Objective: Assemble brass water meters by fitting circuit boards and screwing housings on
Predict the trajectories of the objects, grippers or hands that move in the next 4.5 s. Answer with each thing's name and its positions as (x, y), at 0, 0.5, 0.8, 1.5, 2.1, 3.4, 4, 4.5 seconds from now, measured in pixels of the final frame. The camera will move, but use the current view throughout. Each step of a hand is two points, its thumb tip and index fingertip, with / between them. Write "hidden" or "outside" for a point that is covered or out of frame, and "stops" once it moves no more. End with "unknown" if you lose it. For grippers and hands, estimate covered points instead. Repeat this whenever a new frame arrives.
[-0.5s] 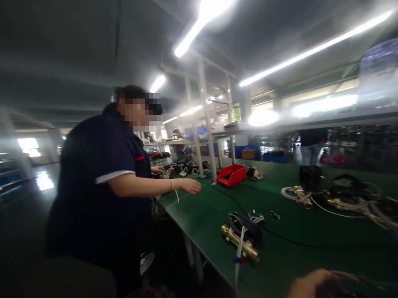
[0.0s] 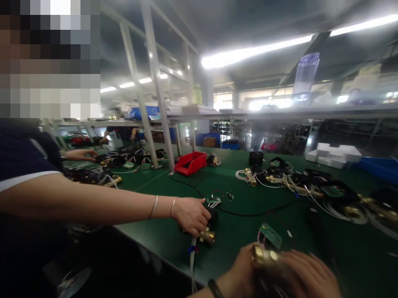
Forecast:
left hand: (264, 242)/(271, 252) outside/(253, 249) (272, 295)/(263, 252) (275, 295)/(260, 248) (275, 296)/(262, 250) (276, 296)/(261, 249) stops
right hand: (289, 272)/(278, 258) (293, 281)/(286, 270) outside/(277, 293) outside (294, 291)/(290, 286) outside outside outside

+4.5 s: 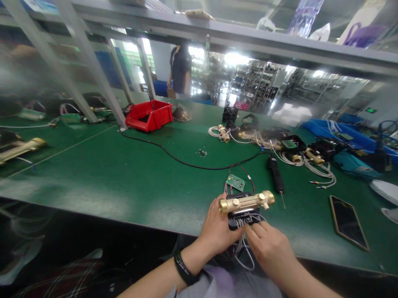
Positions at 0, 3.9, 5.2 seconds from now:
brass water meter with black housing and circuit board: (246, 205) hidden (230, 204)
small black plastic clamp: (201, 152) (203, 141) hidden
right hand: (250, 234)/(248, 238) (204, 144)/(207, 145) (230, 231)/(219, 234)

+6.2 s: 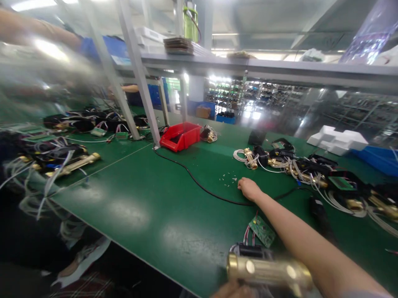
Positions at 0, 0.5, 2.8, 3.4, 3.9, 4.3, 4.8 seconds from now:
brass water meter with black housing and circuit board: (266, 271) (269, 273) (264, 265) (261, 265) (259, 266) stops
black corded electric screwdriver: (320, 217) hidden outside (368, 279) (346, 266) (348, 267) (337, 261)
left hand: (249, 296)/(249, 280) outside outside/(269, 297) outside stops
right hand: (240, 184)/(240, 189) outside outside outside/(354, 292) outside/(328, 278) outside/(329, 276) outside/(320, 268)

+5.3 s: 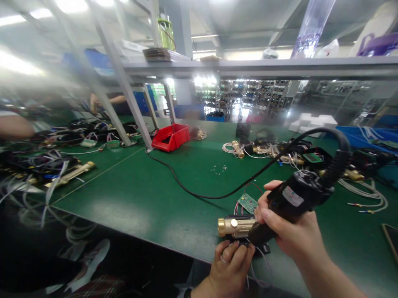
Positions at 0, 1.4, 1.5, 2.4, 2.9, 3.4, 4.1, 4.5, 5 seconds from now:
black corded electric screwdriver: (289, 204) (373, 248) (364, 246) (347, 227) (343, 229) (342, 232) (351, 234) (355, 235) (356, 232)
left hand: (246, 259)/(255, 251) (261, 264)/(256, 246) (260, 262)/(256, 246) (259, 266)/(256, 246) (262, 269)/(257, 248) (258, 264)/(259, 249) (254, 259)/(258, 248) stops
right hand: (262, 206)/(267, 187) (330, 244)/(336, 214) (319, 243)/(326, 214) (316, 229)/(318, 203) (313, 228)/(315, 203) (304, 231)/(309, 206) (310, 233)/(315, 206) (314, 233)/(320, 207) (319, 232)/(323, 205)

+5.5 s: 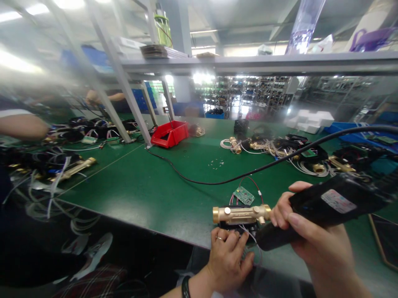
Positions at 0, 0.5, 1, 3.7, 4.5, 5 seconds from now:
brass water meter with black housing and circuit board: (241, 216) (235, 216) (234, 215) hidden (230, 222) (228, 218)
black corded electric screwdriver: (320, 208) (295, 197) (285, 194) hidden (307, 233) (288, 203)
right hand: (291, 210)/(296, 189) (264, 200)/(273, 180) (258, 199)/(265, 181) unknown

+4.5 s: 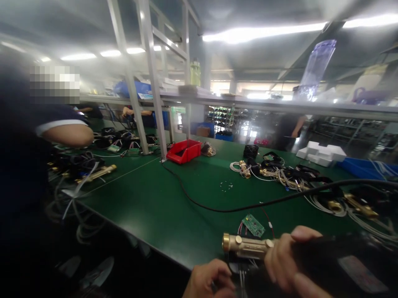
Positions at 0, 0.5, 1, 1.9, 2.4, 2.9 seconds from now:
brass water meter with black housing and circuit board: (250, 248) (247, 244) (242, 241) (289, 234) (289, 234) (277, 250)
black corded electric screwdriver: (330, 267) (308, 236) (283, 228) (241, 220) (310, 183) hidden
left hand: (232, 297)/(232, 282) (239, 293)/(243, 279) (235, 285)/(243, 269) unknown
right hand: (304, 273)/(300, 235) (280, 239)/(282, 216) (254, 235)/(259, 213) (234, 248)/(242, 236) (302, 168)/(294, 166) unknown

